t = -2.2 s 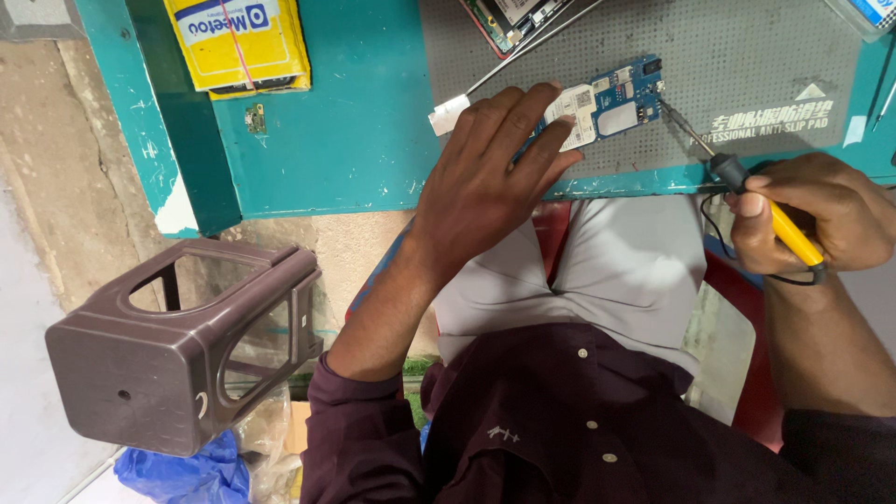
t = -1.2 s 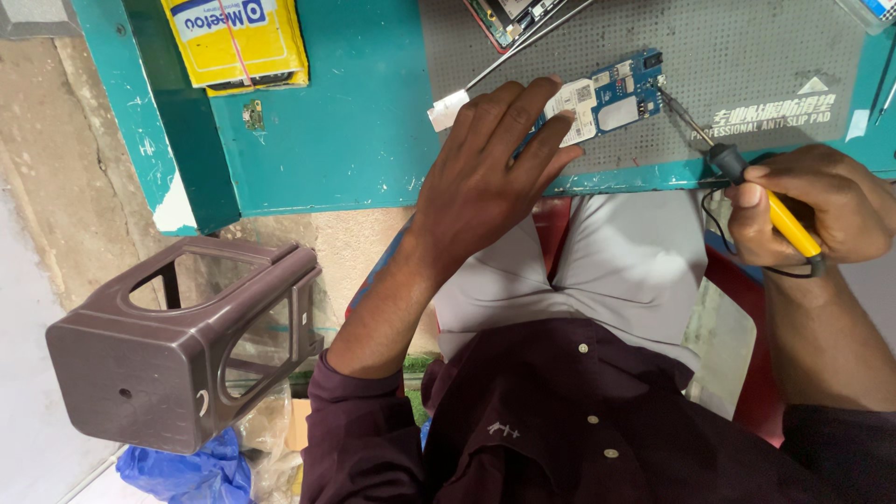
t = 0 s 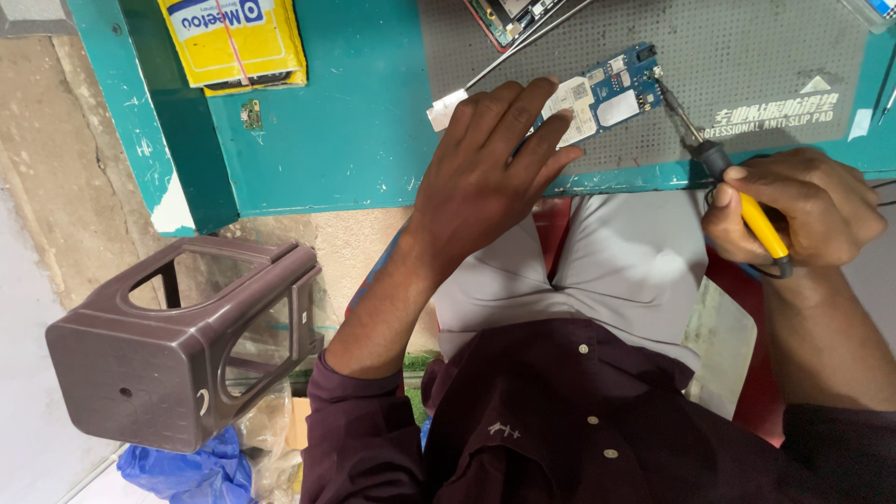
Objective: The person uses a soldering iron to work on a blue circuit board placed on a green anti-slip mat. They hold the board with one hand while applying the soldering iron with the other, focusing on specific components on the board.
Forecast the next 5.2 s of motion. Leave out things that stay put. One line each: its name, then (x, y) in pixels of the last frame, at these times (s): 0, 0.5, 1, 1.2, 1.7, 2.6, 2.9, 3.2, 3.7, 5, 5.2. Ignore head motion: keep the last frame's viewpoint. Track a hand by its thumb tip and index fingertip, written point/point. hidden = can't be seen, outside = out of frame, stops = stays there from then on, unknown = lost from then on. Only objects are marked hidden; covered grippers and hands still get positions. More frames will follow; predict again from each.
right hand: (716, 180)/(748, 176) (704, 184)/(729, 186) (698, 185)/(722, 184) stops

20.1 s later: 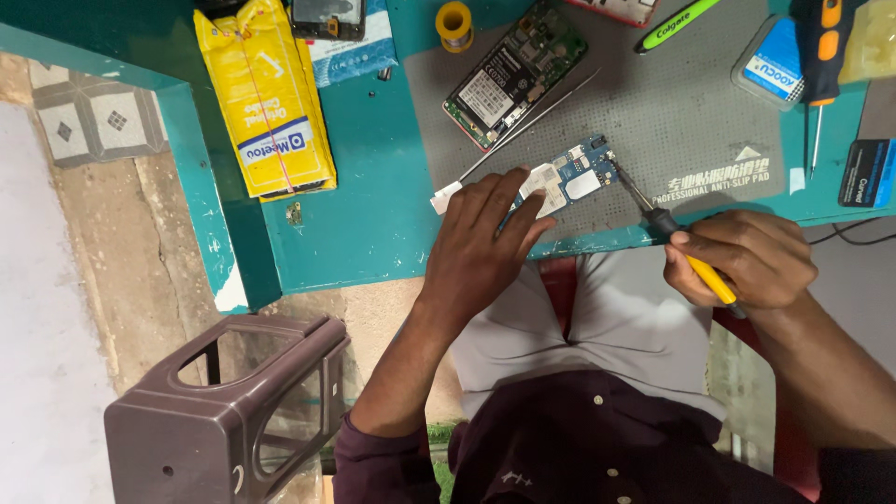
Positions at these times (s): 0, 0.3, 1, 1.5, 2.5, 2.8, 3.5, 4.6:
yellow-handled soldering iron: (668, 230) (676, 231) (685, 233) (686, 229) (681, 227) (679, 227) (676, 225) (680, 217)
right hand: (673, 239)/(685, 241) (681, 241)/(690, 241) (687, 234)/(705, 241) (682, 238)/(707, 240) (680, 236)/(702, 240) (680, 237)/(703, 240) (679, 234)/(699, 235) (680, 211)/(698, 218)

